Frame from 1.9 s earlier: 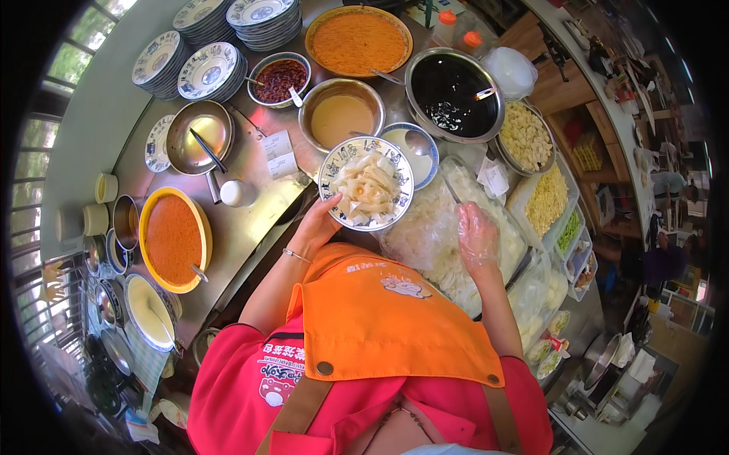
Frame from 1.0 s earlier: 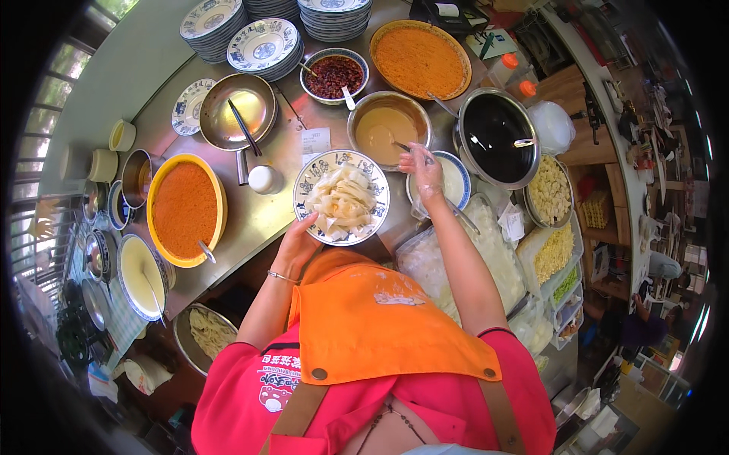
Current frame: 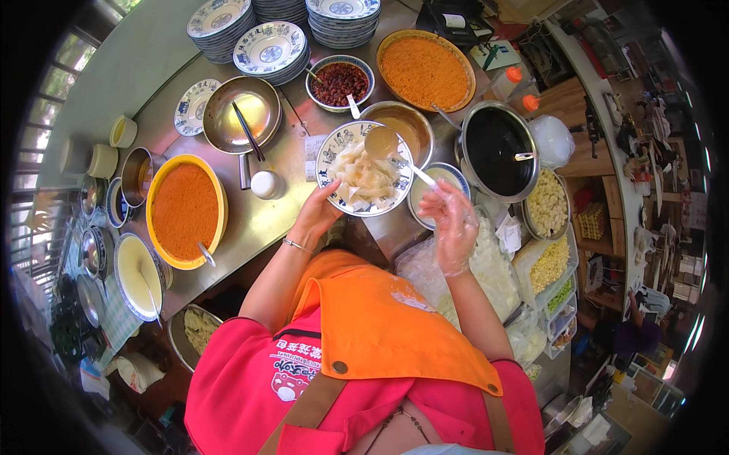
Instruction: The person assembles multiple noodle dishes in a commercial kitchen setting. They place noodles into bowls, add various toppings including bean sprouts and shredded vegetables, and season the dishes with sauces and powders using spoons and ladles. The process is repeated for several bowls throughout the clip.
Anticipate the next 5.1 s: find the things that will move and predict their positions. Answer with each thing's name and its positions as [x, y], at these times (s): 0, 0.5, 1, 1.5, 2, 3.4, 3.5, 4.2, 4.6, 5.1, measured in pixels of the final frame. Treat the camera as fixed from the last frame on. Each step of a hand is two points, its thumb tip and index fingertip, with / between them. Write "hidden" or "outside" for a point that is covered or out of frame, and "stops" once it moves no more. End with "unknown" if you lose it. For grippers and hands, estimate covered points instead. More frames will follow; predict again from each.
blue-and-white patterned bowl: [364, 168] [325, 175] [325, 164] [321, 152] [319, 124] [344, 127] [348, 124] [380, 98] [394, 94] [368, 108]
metal sesame sauce spoon: [408, 162] [411, 159] [404, 117] stops
white plastic spoon: [352, 106] [352, 106] [355, 102] [369, 90] [347, 92] hidden hidden [373, 56] hidden hidden
metal chili oil ladle: [447, 117] [447, 117] [447, 117] [447, 117] [447, 117] [440, 75] [439, 78] [451, 73] [434, 66] [435, 83]
left hand: [337, 180]/[349, 169] [300, 189]/[310, 178] [299, 179]/[307, 169] [296, 169]/[304, 158] [299, 142]/[306, 132] [316, 139]/[327, 133] [320, 134]/[332, 129] [357, 102]/[367, 100] [369, 95]/[380, 92] [336, 110]/[350, 106]
right hand: [448, 200]/[439, 185] [428, 151]/[428, 146] [355, 112]/[367, 108] [379, 105]/[382, 116] [377, 120]/[388, 129] [450, 88]/[447, 84] [450, 87]/[444, 84] [491, 95]/[481, 91] [467, 113]/[458, 101] [449, 93]/[441, 92]

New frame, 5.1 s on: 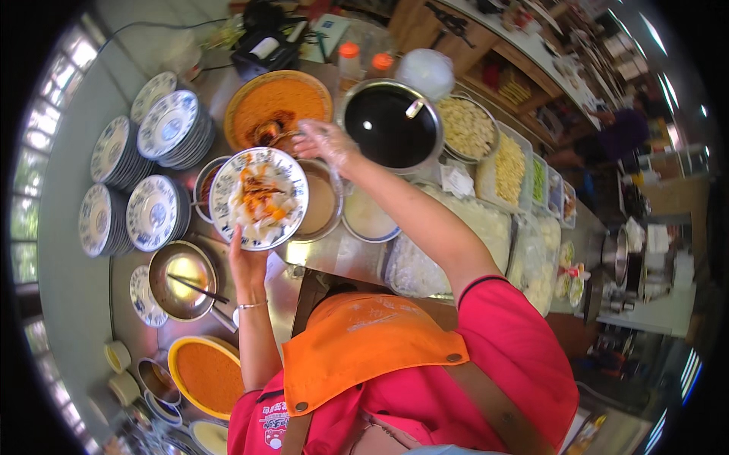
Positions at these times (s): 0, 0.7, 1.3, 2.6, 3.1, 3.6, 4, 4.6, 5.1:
blue-and-white patterned bowl: [259, 198] [419, 241] [467, 253] [540, 263] [575, 233] [568, 225] [565, 223] [577, 233] [577, 233]
metal chili oil ladle: [287, 134] [323, 142] stops
handful of shredded cucumber: hidden hidden [529, 177] [540, 262] [576, 232] [569, 224] [566, 224] [577, 233] [577, 233]
left hand: [239, 227]/[246, 208] [416, 259]/[412, 242] [474, 273]/[462, 258] [544, 258]/[539, 256] [544, 259]/[537, 258] [485, 294]/[482, 288] [463, 307]/[462, 299] [346, 277]/[337, 271] [156, 230]/[147, 251]
right hand: [306, 126]/[300, 128] [526, 190]/[533, 184] [527, 179]/[528, 171] [564, 274]/[549, 267] [583, 248]/[577, 239] [576, 234]/[570, 227] [573, 233]/[568, 229] [597, 229]/[593, 230] [550, 220]/[547, 222]

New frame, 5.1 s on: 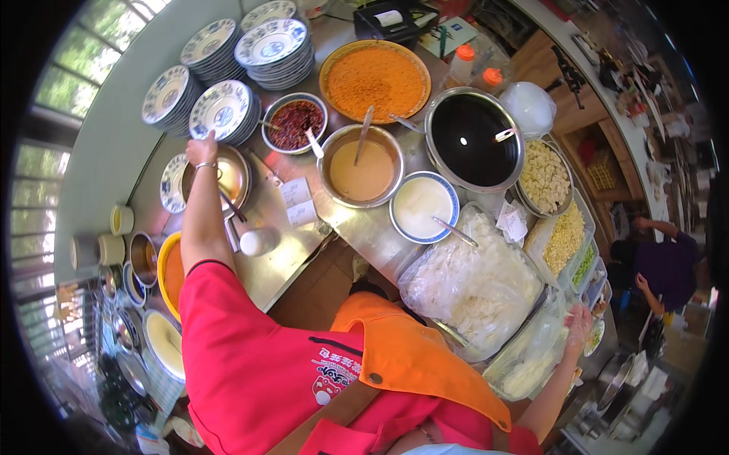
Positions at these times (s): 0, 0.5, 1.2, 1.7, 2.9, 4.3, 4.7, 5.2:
blue-and-white patterned bowl: [219, 110] [194, 121] [354, 183] [527, 225] [528, 257] [508, 269] [484, 298] [462, 301]
handful of gluten cubes: hidden hidden [544, 181] [555, 202] [494, 250] hidden hidden hidden
handful of bean sprouts: hidden hidden hidden hidden [562, 233] [486, 252] [458, 275] [436, 275]
left hand: [218, 130]/[201, 144] [176, 130]/[175, 131] [300, 207]/[302, 194] [485, 230]/[486, 218] [475, 259]/[473, 241] [457, 260]/[465, 244] [424, 290]/[434, 266] [406, 295]/[412, 272]
right hand: [579, 308]/[575, 309] [555, 239]/[560, 236] [542, 183]/[541, 177] [550, 197]/[549, 192] [554, 236]/[557, 227] [485, 324]/[495, 321] [473, 286]/[495, 288] [485, 300]/[496, 289]

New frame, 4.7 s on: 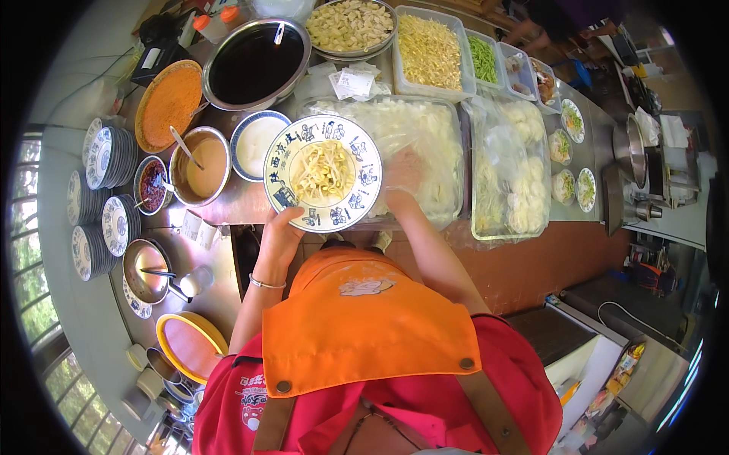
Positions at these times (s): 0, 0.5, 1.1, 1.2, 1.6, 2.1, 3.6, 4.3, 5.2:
blue-and-white patterned bowl: [322, 173] [302, 191] [310, 194] [318, 195] [336, 185] [373, 172] [314, 182] [333, 194] [248, 214]
long steel ladle: [279, 33] [279, 33] [279, 33] [279, 33] [279, 33] [279, 33] [279, 33] [279, 33] [259, 48]
handful of bean sprouts: [322, 172] [302, 190] [309, 193] [317, 194] [334, 186] [358, 177] hidden hidden hidden
handful of wide white noodles: hidden [405, 165] [408, 162] [418, 159] [456, 146] [375, 168] [316, 181] [332, 192] [248, 211]
left hand: [298, 211]/[297, 184] [287, 228]/[284, 205] [295, 230]/[291, 209] [301, 229]/[298, 208] [320, 217]/[318, 196] [352, 197]/[358, 180] [295, 219]/[295, 194] [313, 231]/[315, 208] [240, 255]/[241, 233]
right hand: [383, 164]/[408, 148] [400, 167]/[402, 148] [421, 164]/[417, 146] [424, 163]/[425, 143] [453, 138]/[461, 112] [378, 172]/[381, 139] [408, 175]/[410, 172] [360, 162]/[353, 149] [262, 32]/[266, 30]

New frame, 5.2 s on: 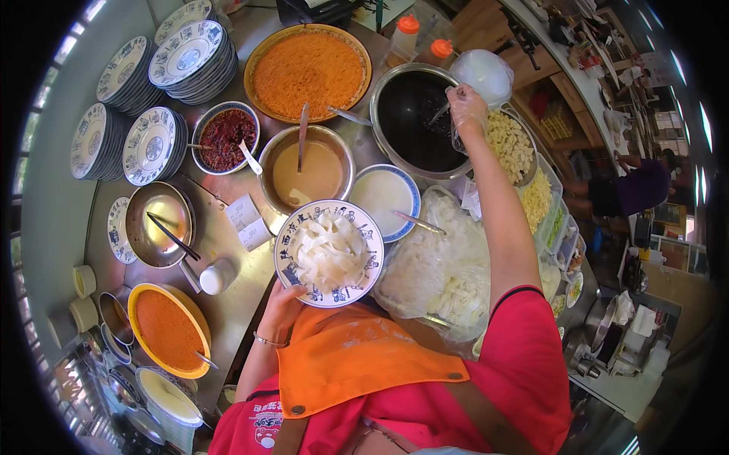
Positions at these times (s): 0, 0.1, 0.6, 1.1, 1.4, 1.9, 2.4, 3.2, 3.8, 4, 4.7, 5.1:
blue-and-white patterned bowl: [329, 253] [332, 244] [367, 210] [385, 191] [389, 188] [375, 193] [385, 191] [343, 238] [330, 259] [332, 256] [350, 247] [321, 262]
long steel ladle: [444, 109] [440, 111] [460, 141] [479, 169] [449, 204] [464, 150] [486, 171] [459, 170] [464, 116] stops
slim metal spoon: [419, 222] [419, 222] [419, 222] [419, 222] [419, 222] [419, 222] [419, 222] [419, 222] [405, 208] [413, 209] [422, 243] [399, 209]
handful of wide white noodles: [330, 250] [333, 241] [369, 208] [386, 189] [389, 190] [375, 192] [386, 190] [344, 237] [330, 257] [332, 254] [351, 246] [321, 261]
left hand: [303, 290]/[306, 262] [304, 281]/[308, 253] [340, 239]/[342, 217] [361, 218]/[361, 197] [366, 213]/[366, 193] [353, 221]/[353, 200] [363, 218]/[363, 195] [326, 276]/[325, 245] [316, 296]/[313, 267] [318, 292]/[315, 265] [336, 282]/[335, 254] [307, 299]/[305, 271]
right hand: [450, 91]/[452, 91] [437, 107]/[438, 107] [479, 144]/[474, 142] [507, 171]/[492, 169] [467, 226]/[464, 208] [466, 152]/[460, 150] [508, 174]/[495, 169] [454, 177]/[456, 164] [424, 214]/[425, 214] [439, 219]/[437, 220] [452, 254]/[454, 253] [428, 216]/[433, 215]

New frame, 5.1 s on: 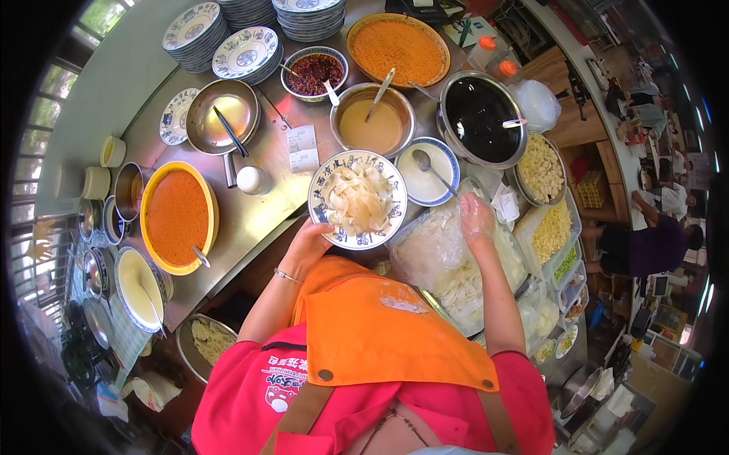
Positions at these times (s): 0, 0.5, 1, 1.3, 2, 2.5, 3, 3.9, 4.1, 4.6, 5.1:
blue-and-white patterned bowl: [358, 200] [328, 185] [320, 172] [318, 164] [342, 147] [308, 163] [302, 156] [299, 129] [301, 115] [299, 122] [306, 130]
metal sesame sauce spoon: [379, 96] [381, 103] [384, 133] [404, 130] [384, 126] [394, 125] [384, 76] stops
white plastic spoon: [330, 92] [330, 92] [330, 92] [330, 92] [330, 92] [330, 92] [336, 88] [337, 74] [329, 85] [345, 76] [336, 89]
slim metal spoon: [441, 180] [427, 167] stops
handful of wide white noodles: [359, 199] [329, 184] [320, 171] [318, 163] [340, 148] [308, 162] [302, 155] [298, 127] [301, 115] [299, 122] [306, 129]
left hand: [332, 227]/[339, 205] [299, 212]/[306, 194] [294, 199]/[301, 180] [295, 191]/[301, 172] [318, 175]/[322, 156] [288, 192]/[293, 174] [285, 185]/[289, 167] [284, 155]/[285, 141] [286, 142]/[287, 129] [280, 151]/[286, 135] [284, 158]/[290, 143]
right hand: [462, 198]/[465, 201] [395, 79]/[401, 81] [396, 141]/[392, 138] [421, 138]/[414, 135] [437, 144]/[425, 138] [415, 131]/[416, 125] [341, 101]/[350, 92] [369, 92]/[366, 92] [366, 102]/[362, 99] [364, 84]/[364, 84] [432, 77]/[434, 79]

